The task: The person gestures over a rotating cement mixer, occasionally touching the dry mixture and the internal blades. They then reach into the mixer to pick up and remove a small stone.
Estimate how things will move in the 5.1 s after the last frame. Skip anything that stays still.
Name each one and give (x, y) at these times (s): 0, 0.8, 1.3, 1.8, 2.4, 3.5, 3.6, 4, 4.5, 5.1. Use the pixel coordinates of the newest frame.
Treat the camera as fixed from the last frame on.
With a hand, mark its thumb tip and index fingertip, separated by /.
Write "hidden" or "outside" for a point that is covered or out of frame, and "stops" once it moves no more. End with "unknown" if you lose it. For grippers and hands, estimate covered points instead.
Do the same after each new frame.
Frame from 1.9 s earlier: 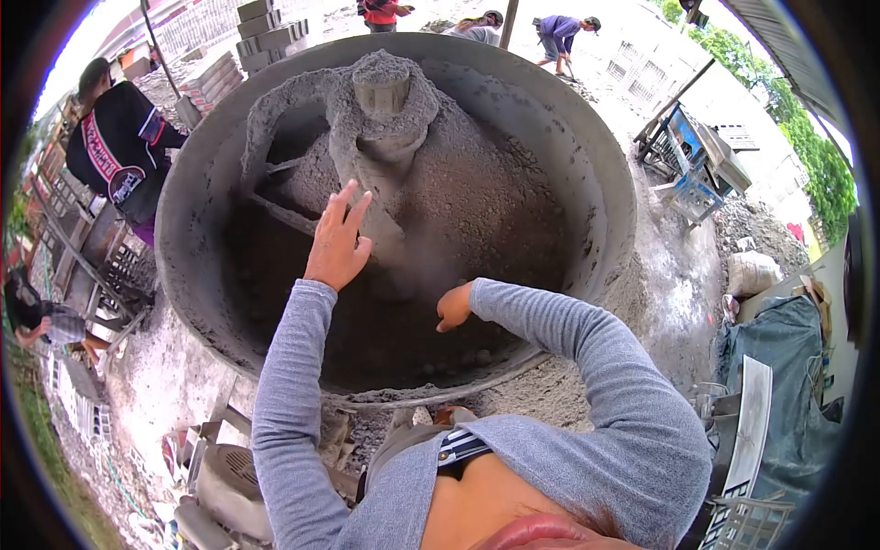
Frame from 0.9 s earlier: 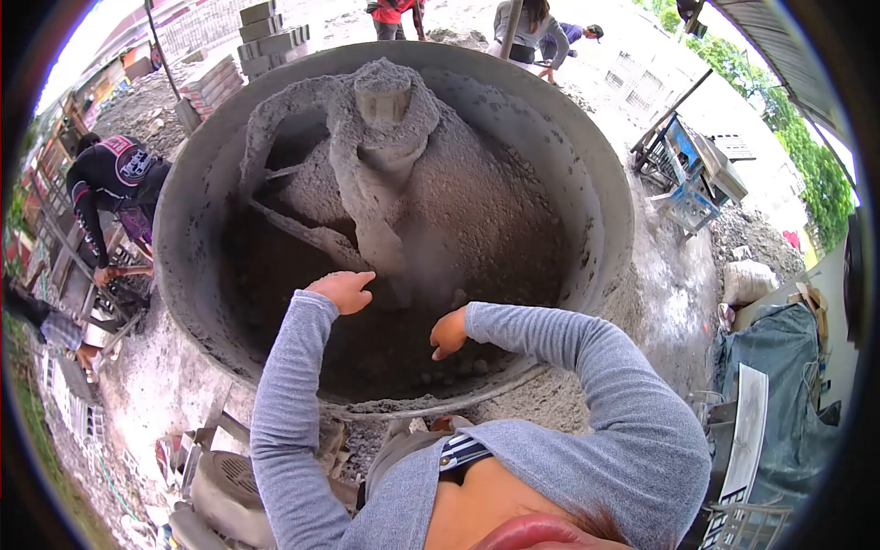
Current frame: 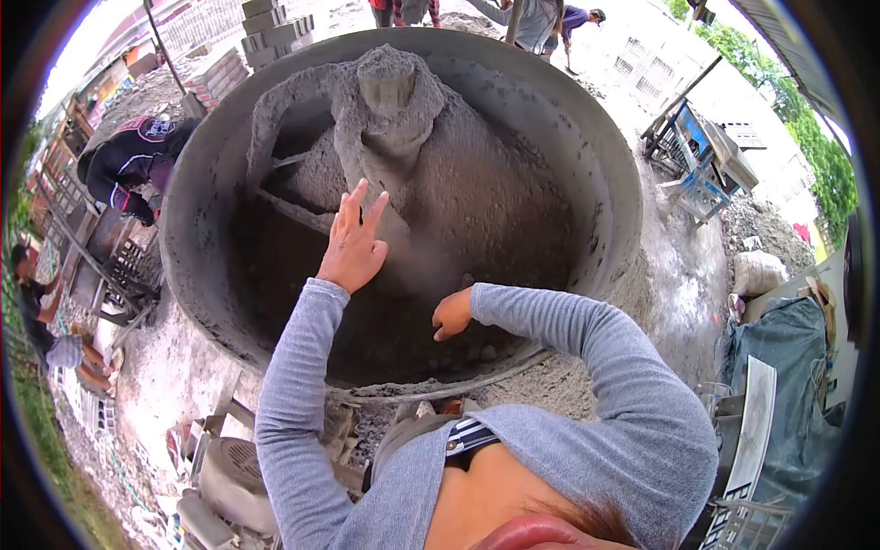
left hand: (374, 242)/(382, 195) outside outside outside outside (413, 310)/(413, 291) (410, 310)/(409, 289) (411, 291)/(402, 241) (415, 300)/(405, 249) (445, 348)/(440, 327)
right hand: (438, 339)/(441, 326) (443, 341)/(449, 326) (444, 343)/(447, 327) (444, 338)/(443, 322) (441, 329)/(443, 313) (437, 313)/(440, 300) (441, 305)/(438, 284) (438, 285)/(433, 236) (446, 258)/(448, 230) (441, 286)/(444, 267)

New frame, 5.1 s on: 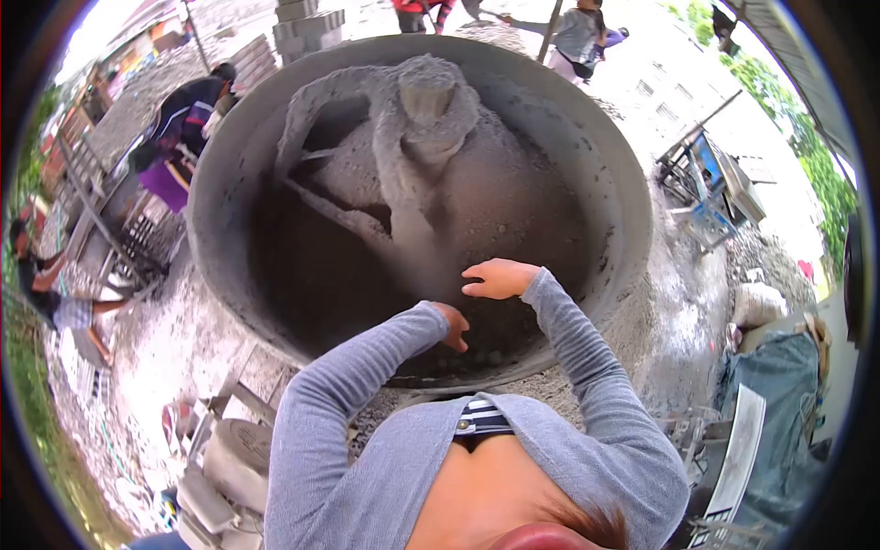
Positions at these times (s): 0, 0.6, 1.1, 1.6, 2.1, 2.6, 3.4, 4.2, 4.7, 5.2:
left hand: (463, 348)/(459, 329) (457, 334)/(451, 314) (458, 342)/(455, 320) (456, 346)/(451, 326) (455, 344)/(451, 325) (454, 346)/(449, 328) (448, 330)/(439, 285) (448, 338)/(442, 316) (448, 323)/(446, 298) (444, 329)/(438, 309)
right hand: (468, 292)/(470, 275) (457, 299)/(462, 295) (459, 307)/(460, 300) (459, 312)/(460, 309) (456, 311)/(461, 310) (455, 314)/(459, 315) (462, 297)/(455, 264) (468, 312)/(469, 296) (465, 310)/(465, 296) (462, 321)/(466, 310)

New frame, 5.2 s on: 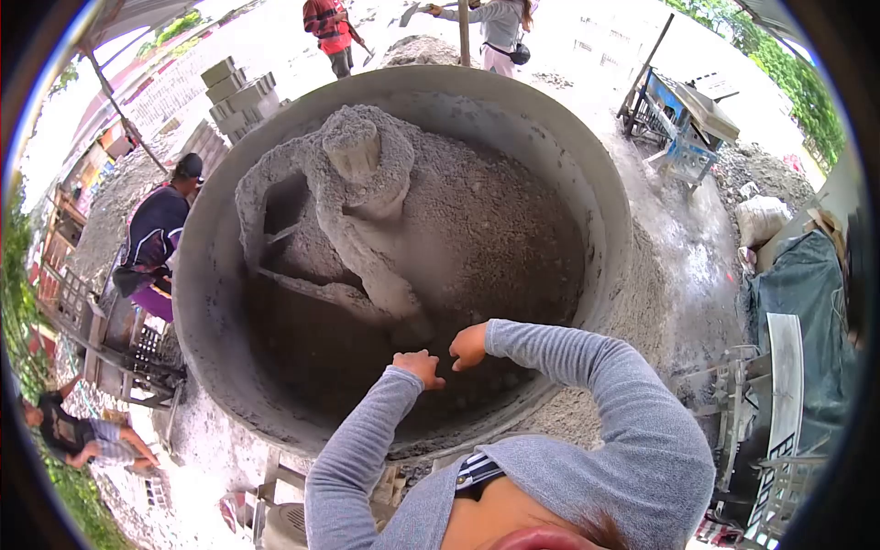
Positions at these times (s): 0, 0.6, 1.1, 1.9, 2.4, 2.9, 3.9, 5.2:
left hand: (440, 384)/(430, 364) (448, 390)/(442, 368) (448, 386)/(443, 367) (442, 383)/(434, 365) (448, 389)/(445, 369) stops

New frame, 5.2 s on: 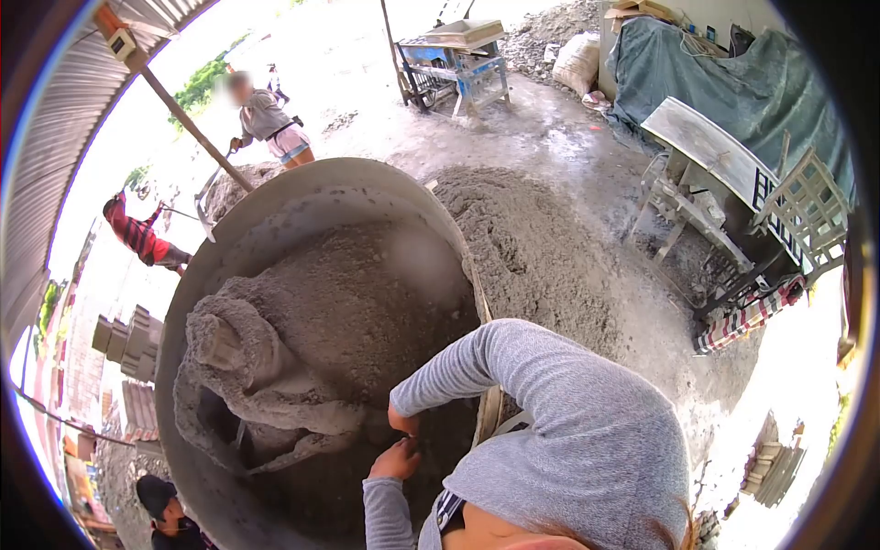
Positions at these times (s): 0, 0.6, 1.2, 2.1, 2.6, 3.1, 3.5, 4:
left hand: (418, 455)/(413, 439) (416, 455)/(411, 439) (414, 455)/(408, 442) (412, 462)/(384, 447) (405, 461)/(386, 457) (413, 464)/(395, 455) (417, 464)/(398, 459) (423, 464)/(407, 457)

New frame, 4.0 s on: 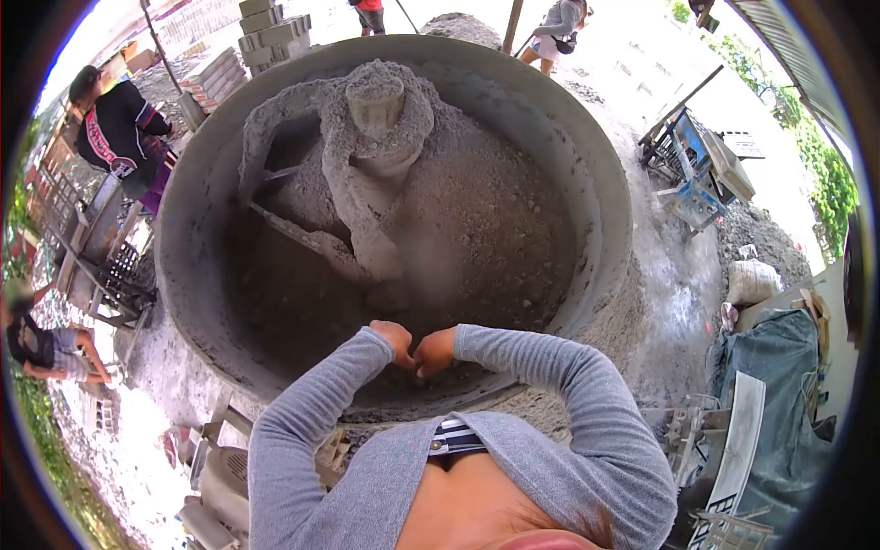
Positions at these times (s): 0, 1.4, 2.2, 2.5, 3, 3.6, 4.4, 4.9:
left hand: (412, 370)/(402, 349) (413, 370)/(403, 352) (417, 375)/(409, 355) (419, 375)/(408, 355) (418, 375)/(407, 353) (416, 378)/(411, 353) (408, 361)/(409, 319) (409, 367)/(414, 342)
right hand: (424, 376)/(423, 366) (421, 358)/(422, 345) (421, 367)/(418, 355) (422, 367)/(422, 357) (424, 365)/(421, 355) (424, 368)/(426, 356) (428, 341)/(415, 302) (437, 305)/(440, 277)

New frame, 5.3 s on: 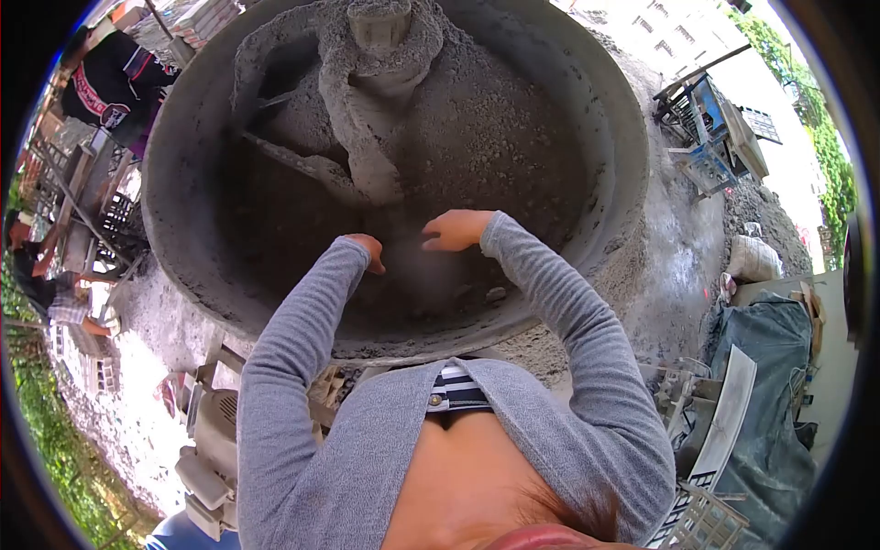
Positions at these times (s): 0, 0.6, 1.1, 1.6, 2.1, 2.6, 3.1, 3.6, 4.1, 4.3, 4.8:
left hand: (381, 271)/(373, 254) (377, 275)/(361, 255) (391, 287)/(374, 269) (417, 324)/(405, 301) (404, 301)/(398, 275) (420, 317)/(410, 294) (409, 307)/(398, 283) (408, 304)/(394, 283) (409, 309)/(398, 286) stops
right hand: (432, 247)/(431, 232) (414, 271)/(432, 262) (427, 273)/(437, 259) (435, 254)/(448, 247) (435, 253)/(448, 243) (436, 242)/(452, 235) (428, 268)/(439, 258) (424, 299)/(435, 290) (423, 283)/(434, 271) unknown

